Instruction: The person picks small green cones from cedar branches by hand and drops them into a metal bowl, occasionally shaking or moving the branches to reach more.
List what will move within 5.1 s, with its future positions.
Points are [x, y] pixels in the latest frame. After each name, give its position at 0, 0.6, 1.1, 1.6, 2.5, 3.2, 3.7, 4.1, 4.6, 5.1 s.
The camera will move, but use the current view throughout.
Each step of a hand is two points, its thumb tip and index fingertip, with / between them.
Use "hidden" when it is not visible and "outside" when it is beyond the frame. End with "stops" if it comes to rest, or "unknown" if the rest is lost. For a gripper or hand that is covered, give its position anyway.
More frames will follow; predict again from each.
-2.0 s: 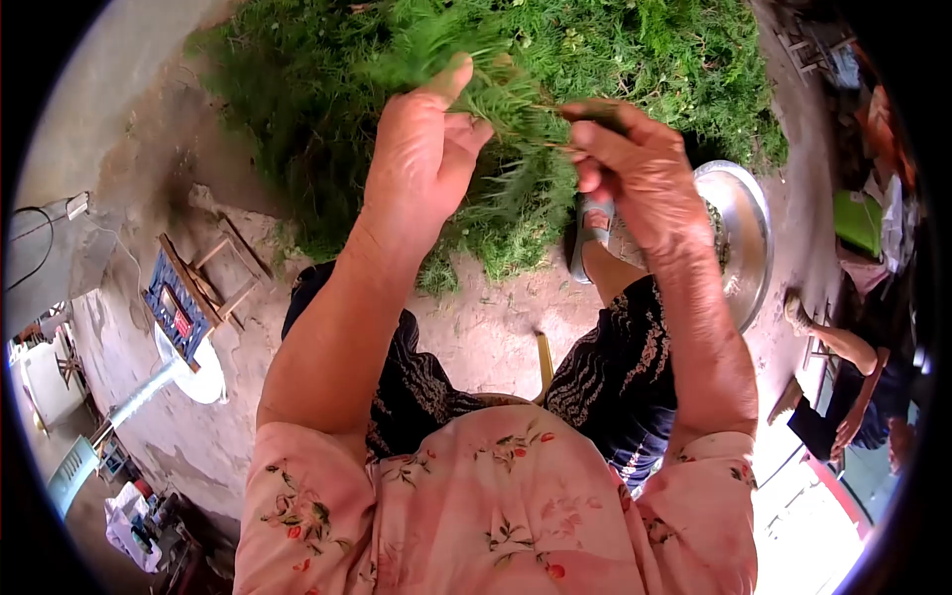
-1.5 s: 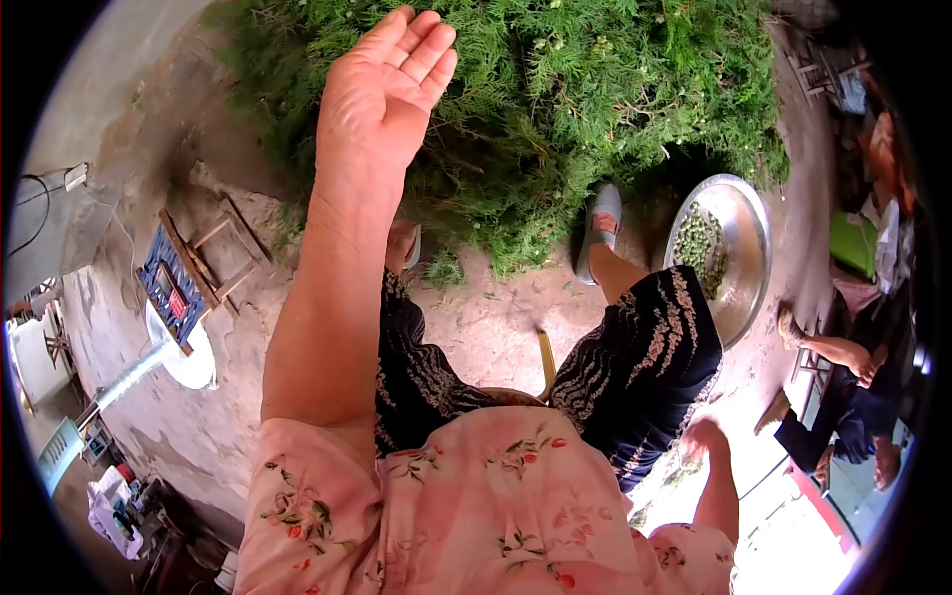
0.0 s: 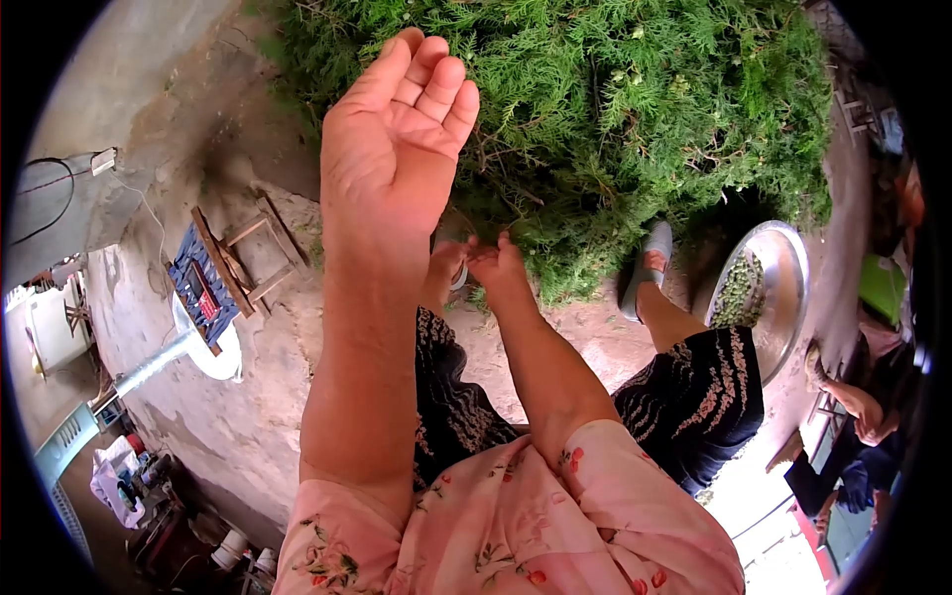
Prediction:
large forked cedar branch: [553, 253] [608, 219] [632, 127] [648, 95] [676, 80] [673, 144] [621, 310] stops
cedar sprig with green cones: hidden hidden hidden hidden hidden [601, 63] [648, 63] [668, 75] [646, 73] [673, 122]
left hand: [395, 46]/[412, 42] [435, 44]/[448, 41] [597, 112]/[587, 84] [623, 92]/[617, 84] [650, 82]/[660, 90] [662, 106]/[663, 117] [643, 100]/[614, 123] [684, 114]/[671, 131] [670, 115]/[665, 113] [695, 168]/[692, 156]
right hand: [500, 236]/[490, 234] [555, 235]/[544, 239] [677, 184]/[667, 167] [670, 182]/[658, 161] [676, 166]/[674, 132] [707, 143]/[688, 133] [756, 148]/[759, 116] [733, 142]/[722, 116] [795, 136]/[783, 123] [727, 145]/[709, 151]

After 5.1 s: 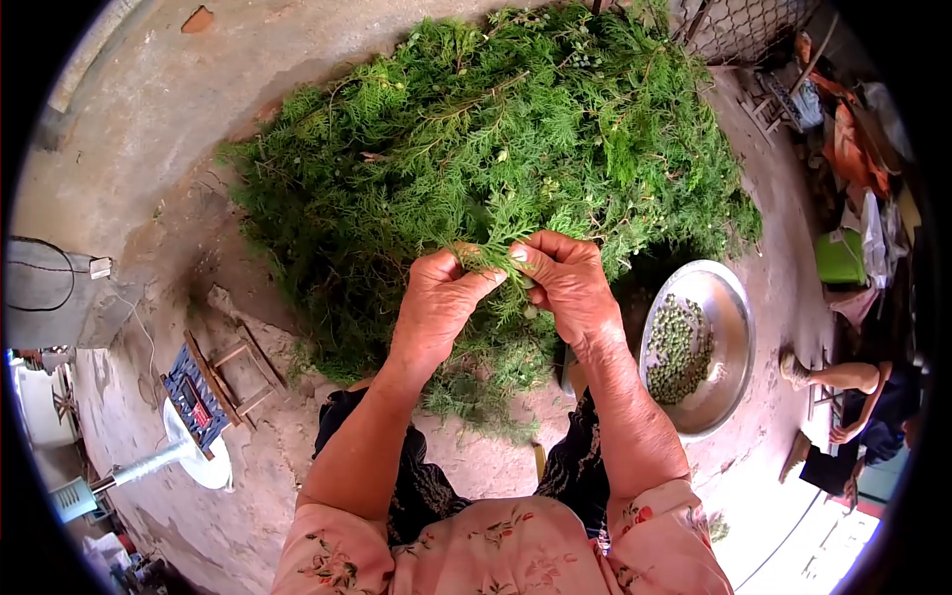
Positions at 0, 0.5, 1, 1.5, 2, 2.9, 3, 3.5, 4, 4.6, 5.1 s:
cedar sprig with green cones: [476, 245] [456, 230] [458, 234] [470, 240] [463, 240] [461, 237] [442, 231] [427, 252] [455, 254] [536, 293] [681, 336]
left hand: [501, 270]/[501, 262] [482, 250]/[481, 252] [492, 264]/[488, 259] [498, 267]/[484, 272] [492, 255]/[489, 252] [482, 255]/[473, 251] [455, 243]/[452, 249] [356, 215]/[370, 248] [400, 225]/[422, 244] [543, 285]/[548, 283] [482, 271]/[487, 262]
right hand: [515, 247]/[513, 253] [540, 240]/[531, 235] [547, 238]/[538, 248] [530, 240]/[527, 236] [552, 232]/[549, 226] [576, 226]/[566, 232] [600, 225]/[592, 224] [728, 325]/[725, 320] [724, 321]/[725, 322] [575, 279]/[566, 283] [712, 348]/[710, 342]

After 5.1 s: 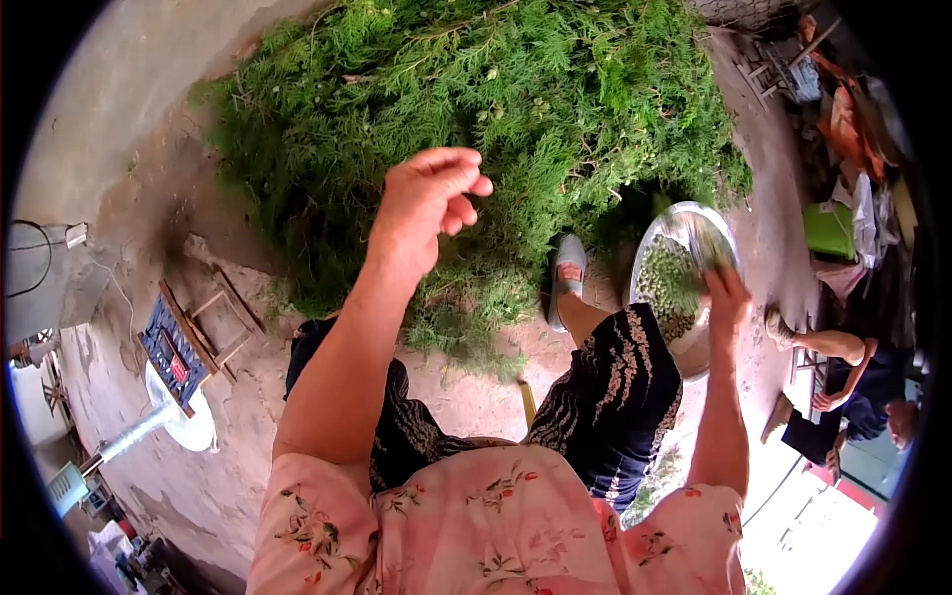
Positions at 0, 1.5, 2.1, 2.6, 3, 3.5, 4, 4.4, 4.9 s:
large forked cedar branch: [469, 320] [545, 142] [504, 105] [537, 111] [470, 94] [462, 104] [411, 113] [406, 116] [448, 103]
left hand: [473, 167]/[479, 161] [508, 199]/[489, 167] [493, 176]/[474, 190] [506, 175]/[489, 184] [485, 148]/[495, 171] [501, 159]/[496, 154] [422, 117]/[445, 123] [354, 103]/[380, 105] [442, 120]/[460, 143]
right hand: [710, 279]/[707, 273] [531, 146]/[535, 163] [507, 164]/[513, 142] [518, 152]/[513, 159] [562, 127]/[537, 126] [511, 166]/[518, 163] [605, 139]/[585, 114] [550, 163]/[518, 204] [522, 168]/[521, 169]

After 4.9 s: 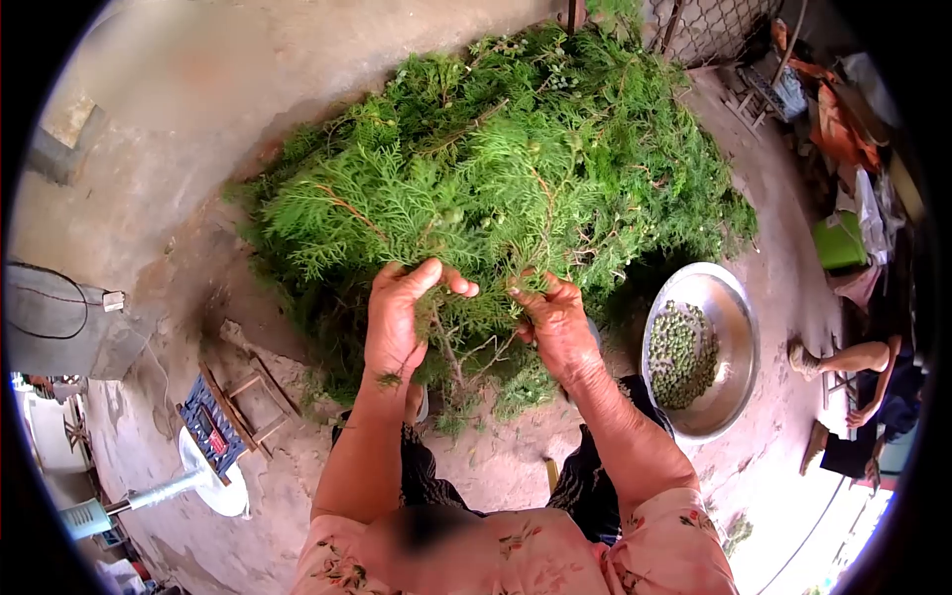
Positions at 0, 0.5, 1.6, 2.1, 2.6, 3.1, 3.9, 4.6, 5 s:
large forked cedar branch: [446, 231] [417, 249] [427, 261] [429, 262] [422, 263] [411, 271] [417, 273] [412, 277] [417, 264]
left hand: [437, 259]/[455, 275] [431, 259]/[445, 259] [455, 280]/[456, 272] [479, 279]/[473, 262] [479, 285]/[470, 268] [462, 265]/[466, 267] [483, 283]/[491, 290] [473, 278]/[484, 286] [483, 291]/[488, 303]
right hand: [511, 287]/[511, 287] [521, 286]/[526, 299] [488, 299]/[484, 283] [507, 279]/[502, 265] [502, 286]/[503, 280] [499, 294]/[496, 276] [499, 281]/[497, 272] [528, 269]/[521, 273] [509, 284]/[501, 286]

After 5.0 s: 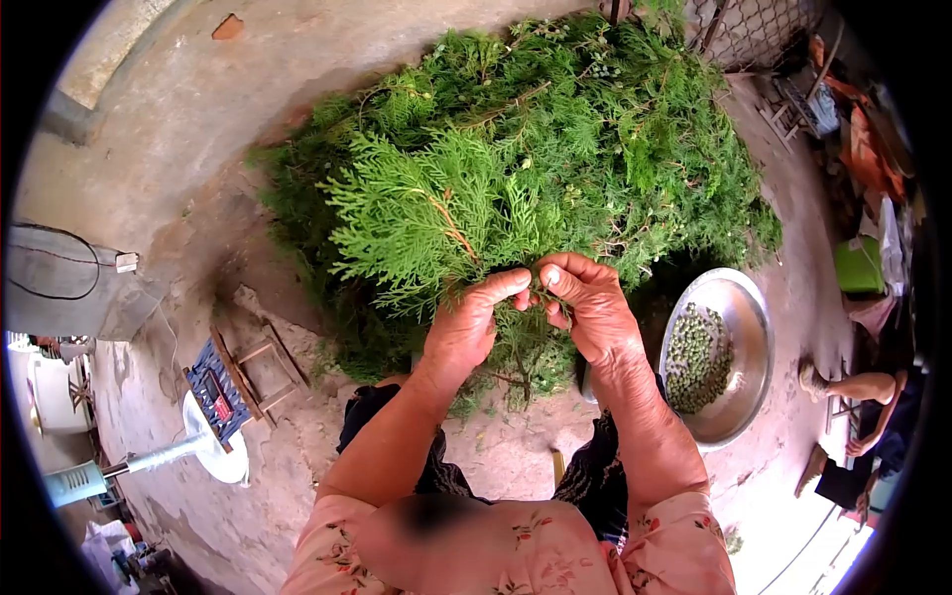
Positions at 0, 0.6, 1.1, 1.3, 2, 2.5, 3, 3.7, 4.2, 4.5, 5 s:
large forked cedar branch: [454, 238] [439, 241] [455, 251] [464, 240] [474, 228] [482, 240] [503, 245] [497, 248] [497, 247] [499, 250] [475, 241]
left hand: [520, 272]/[523, 286] [497, 262]/[473, 295] [433, 245]/[455, 240] [442, 246]/[463, 250] [497, 276]/[502, 261] [514, 292]/[512, 265] [543, 307]/[536, 262] [524, 293]/[528, 267] [524, 287]/[533, 279] [521, 301]/[528, 294] [505, 288]/[510, 278]
right hand: [548, 267]/[539, 269] [624, 249]/[608, 244] [574, 274]/[573, 285] [573, 257]/[576, 275] [537, 286]/[563, 311] [528, 302]/[528, 303] [621, 233]/[587, 238] [599, 248]/[596, 232] [604, 240]/[564, 247] [594, 249]/[572, 257] [648, 231]/[626, 232]

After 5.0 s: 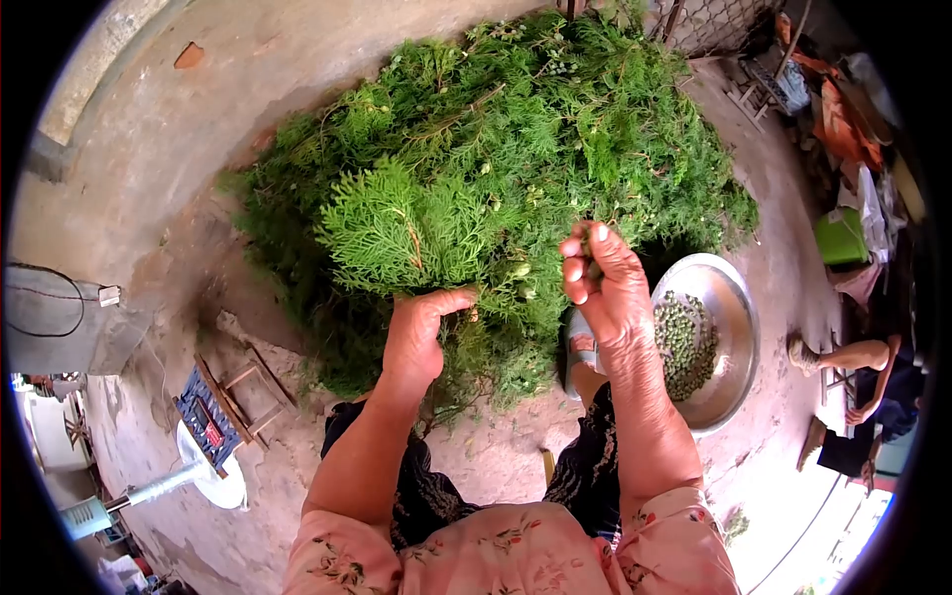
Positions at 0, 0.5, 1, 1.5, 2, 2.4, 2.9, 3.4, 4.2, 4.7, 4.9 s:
large forked cedar branch: [431, 253] [434, 255] [417, 258] [441, 252] [437, 254] [413, 261] [417, 260] [393, 279] [396, 279] [404, 267] [436, 257]
left hand: [464, 296]/[470, 286] [500, 295]/[488, 295] [479, 279]/[462, 255] [495, 305]/[481, 272] [491, 299]/[476, 274] [472, 278]/[460, 263] [477, 285]/[463, 271] [374, 243]/[378, 262] [308, 236]/[322, 255] [388, 236]/[391, 244] [464, 258]/[453, 249]
right hand: [604, 226]/[582, 229] [515, 269]/[518, 268] [531, 259]/[525, 254] [528, 273]/[522, 261] [544, 249]/[546, 247] [539, 261]/[532, 256] [535, 275]/[528, 261] [686, 306]/[686, 300] [525, 352]/[510, 366] [542, 279]/[518, 276] [507, 308]/[509, 319]

